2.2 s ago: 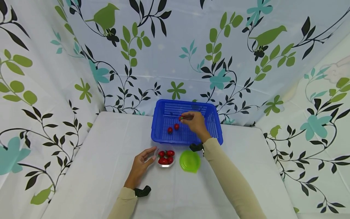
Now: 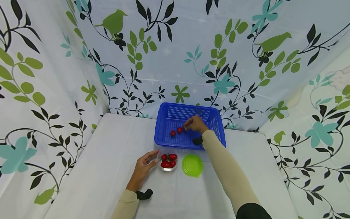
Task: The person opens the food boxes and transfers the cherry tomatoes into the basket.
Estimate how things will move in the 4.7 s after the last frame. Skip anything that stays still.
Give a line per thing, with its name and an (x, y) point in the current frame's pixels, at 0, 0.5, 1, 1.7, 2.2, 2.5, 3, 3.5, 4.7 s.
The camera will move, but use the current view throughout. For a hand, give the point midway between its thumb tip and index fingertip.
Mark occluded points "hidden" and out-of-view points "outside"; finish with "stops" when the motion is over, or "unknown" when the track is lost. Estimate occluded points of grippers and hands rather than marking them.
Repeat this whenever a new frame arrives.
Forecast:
right hand: (182, 128) (183, 128) (182, 129) (183, 121) (182, 122) (180, 131) (175, 147) (171, 155) (161, 157)

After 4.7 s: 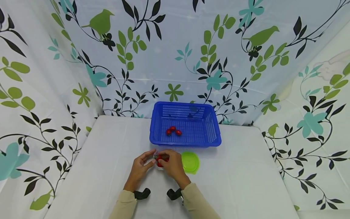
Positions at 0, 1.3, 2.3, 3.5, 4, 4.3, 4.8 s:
cherry tomato with green stem: hidden hidden (166, 144) (175, 129) (179, 126) (180, 126) (181, 123)
right hand: (156, 156) (159, 153) (163, 144) (173, 130) (177, 125) (177, 125) (179, 122)

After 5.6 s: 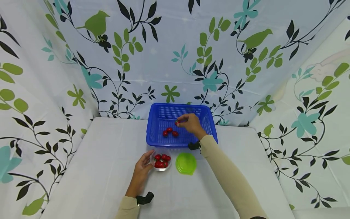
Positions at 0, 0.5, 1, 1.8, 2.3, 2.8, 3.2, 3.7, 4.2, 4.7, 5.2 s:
left hand: (151, 157) (154, 159) (155, 158) (157, 157) stops
right hand: (175, 122) (175, 124) (174, 124) (174, 127) (174, 128) (173, 123) (169, 123) (166, 132) (165, 144) (164, 153) (162, 154)

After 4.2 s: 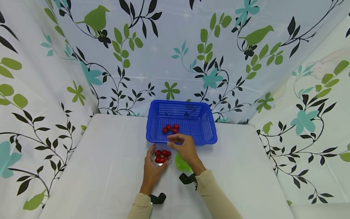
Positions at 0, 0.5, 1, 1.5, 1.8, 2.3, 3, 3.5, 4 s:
small red cherry tomato: (168, 154) hidden hidden hidden hidden hidden (160, 154) (162, 149) (170, 139)
right hand: (165, 141) (164, 150) (162, 151) (160, 151) (157, 151) (153, 154) (152, 154) (157, 148) (165, 139)

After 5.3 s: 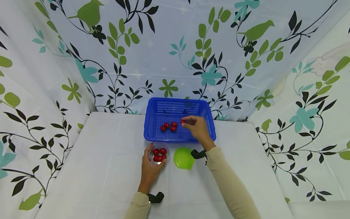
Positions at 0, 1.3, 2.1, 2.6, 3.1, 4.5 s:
right hand: (179, 121) (176, 123) (177, 124) (177, 125) (176, 125) (168, 123)

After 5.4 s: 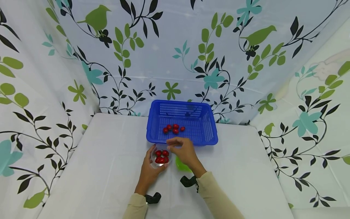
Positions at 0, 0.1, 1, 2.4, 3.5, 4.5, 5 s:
red cherry tomato: (161, 160) (161, 160) (161, 160) (159, 155) (167, 141) (179, 129) (183, 126)
right hand: (165, 145) (164, 146) (159, 155) (157, 155) (164, 142) (178, 128) (181, 126)

